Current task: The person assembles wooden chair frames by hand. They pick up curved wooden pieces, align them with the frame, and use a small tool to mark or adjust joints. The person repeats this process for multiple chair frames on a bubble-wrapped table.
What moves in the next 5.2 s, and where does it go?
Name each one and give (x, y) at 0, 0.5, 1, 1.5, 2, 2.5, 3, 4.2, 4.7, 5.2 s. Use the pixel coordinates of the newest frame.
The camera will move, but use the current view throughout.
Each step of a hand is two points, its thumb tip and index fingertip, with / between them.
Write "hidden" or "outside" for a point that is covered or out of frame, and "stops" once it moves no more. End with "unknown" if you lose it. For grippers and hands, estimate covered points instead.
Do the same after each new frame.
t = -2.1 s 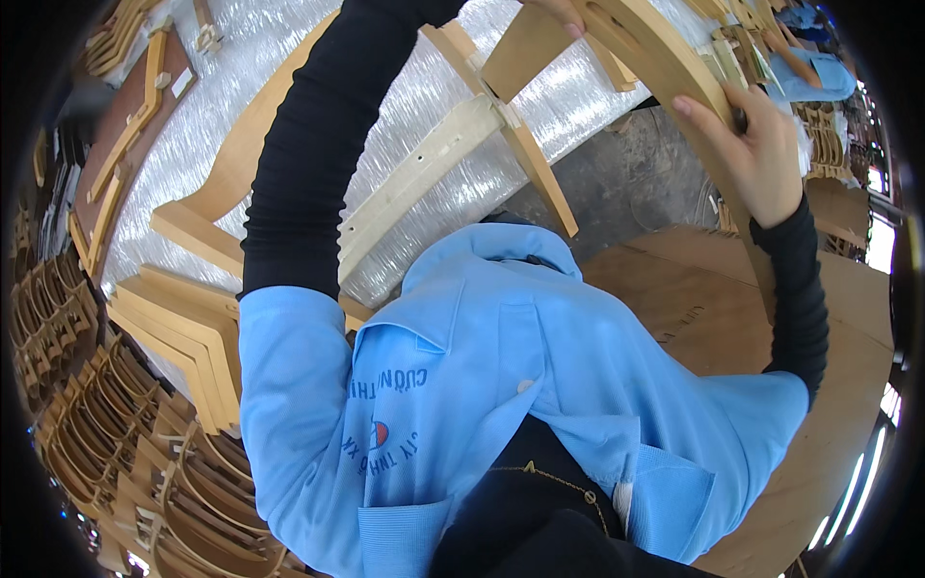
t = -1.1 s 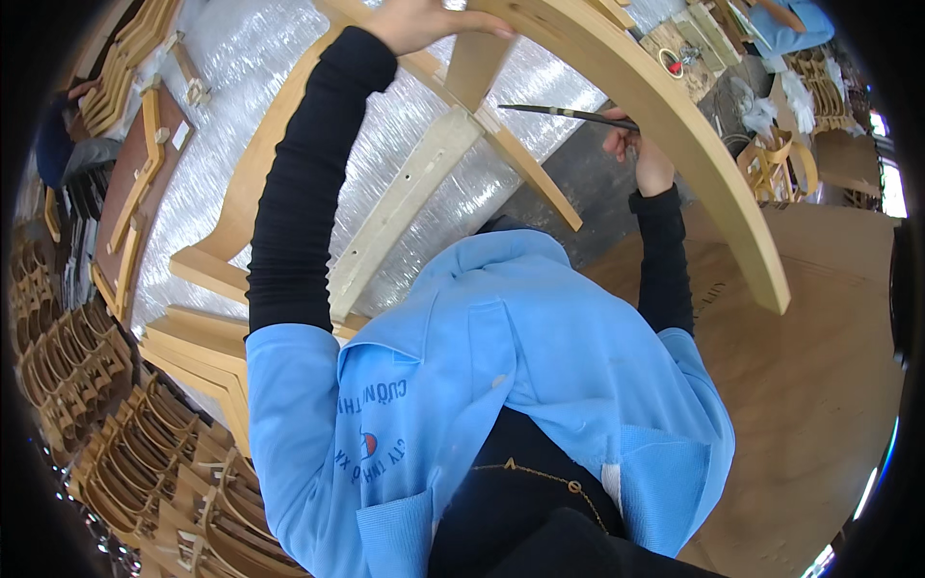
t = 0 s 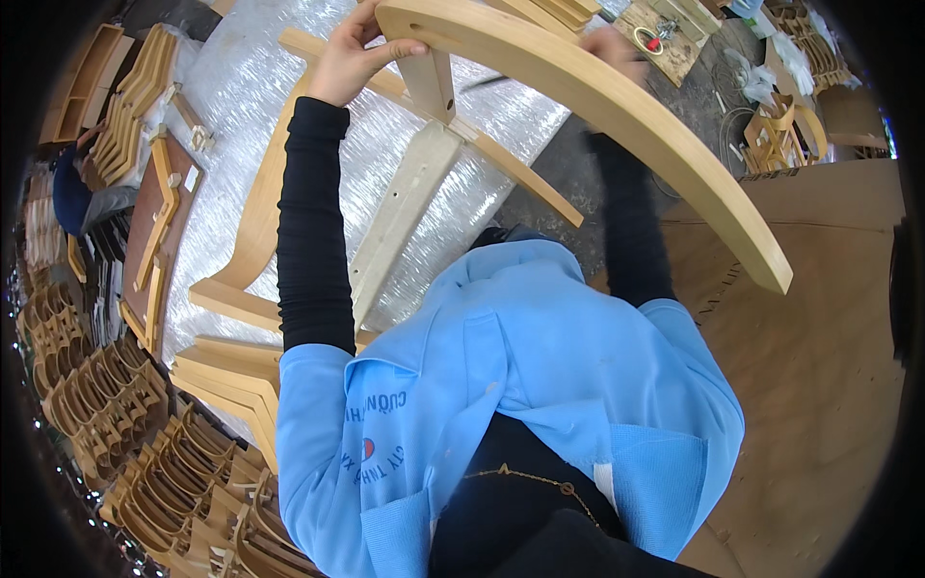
curved wooden chair arm: (578, 79) (595, 49) outside outside stops
curved wooden chair arm: (253, 354) (253, 354) (253, 354) (253, 354) (253, 354) (241, 364) (252, 336) (256, 535) (272, 546) (270, 555)
thin dark metal hand tool: (499, 79) (800, 246) (628, 85) outside (512, 97) (499, 106) (509, 104) (488, 84) (487, 83) (462, 88)
left hand: (429, 43)/outside (487, 2)/outside outside (239, 264)/(223, 263) (330, 340)/(323, 367) (301, 322)/(284, 358) (312, 315)/(300, 340) (263, 484)/(253, 516) (270, 455)/(266, 485) (276, 434)/(267, 465)
right hand: (590, 56)/(578, 61) (754, 276)/(779, 247) (597, 77)/(633, 74) (553, 10)/(578, 6) (494, 93)/(503, 105) (478, 111)/(500, 121) (487, 98)/(502, 111) (467, 84)/(487, 95) (465, 83)/(487, 94) (425, 88)/(438, 96)

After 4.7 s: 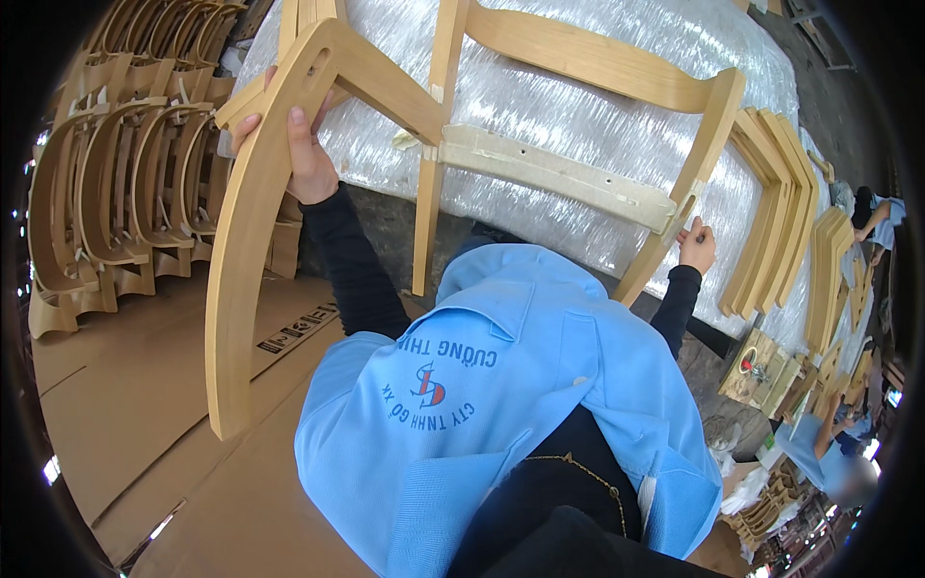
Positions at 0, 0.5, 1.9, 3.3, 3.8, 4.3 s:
curved wooden chair arm: (260, 166) (283, 175) (293, 243) (576, 20) (746, 48) (685, 247)
thin dark metal hand tool: (699, 236) (718, 232) (393, 141) hidden hidden hidden
left hand: (301, 105)/(250, 113) (341, 106)/(291, 105) (354, 138)/(307, 117) (657, 203)/(690, 158) (652, 123)/(674, 109) (672, 184)/(699, 205)
right hand: (697, 217)/(689, 236) (718, 203)/(703, 208) (386, 152)/(393, 135) (489, 202)/(507, 179) (784, 398)/(803, 349) (657, 301)/(688, 304)

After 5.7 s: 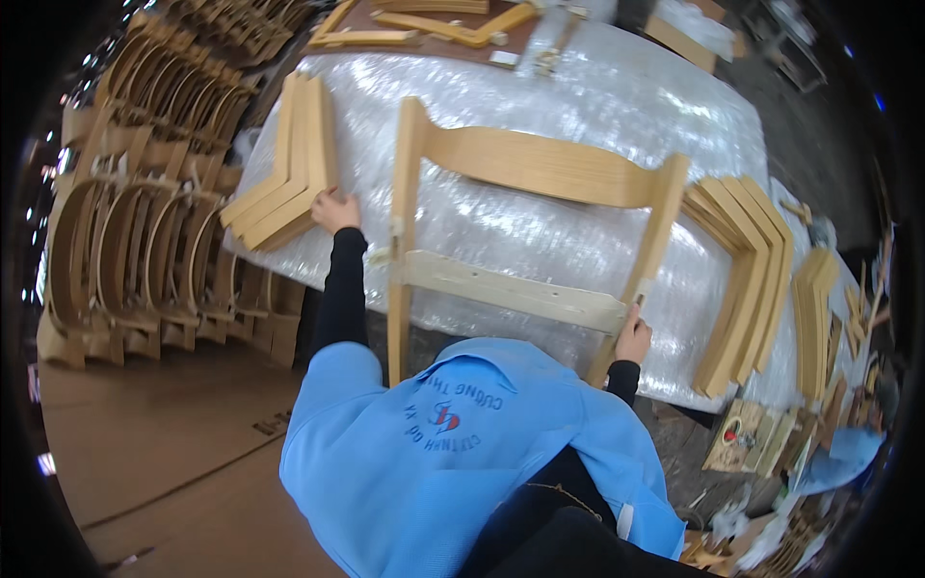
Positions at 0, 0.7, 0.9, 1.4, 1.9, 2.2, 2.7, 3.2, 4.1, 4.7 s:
curved wooden chair arm: (314, 162) (289, 161) (220, 153) (586, 257) (715, 403) (717, 406) (714, 404) (686, 449) (677, 443) (670, 433)
thin dark metal hand tool: hidden hidden hidden hidden hidden hidden hidden (575, 547) (668, 356) (667, 351)
left hand: (349, 195)/(333, 185) (308, 180)/(287, 187) (202, 200)/(216, 204) (433, 202)/(475, 156) (693, 376)/(763, 352) (699, 375)/(762, 349) (696, 367)/(760, 341) (693, 352)/(756, 328) (697, 318)/(753, 273) (685, 318)/(725, 261)
right hand: (627, 308)/(641, 317) (614, 312)/(639, 328) (632, 301)/(658, 309) (660, 374)/(731, 354) (676, 442)/(704, 456) (687, 443)/(717, 453) (694, 460)/(721, 465) outside/(500, 564) (680, 362)/(677, 358) (705, 390)/(705, 381)

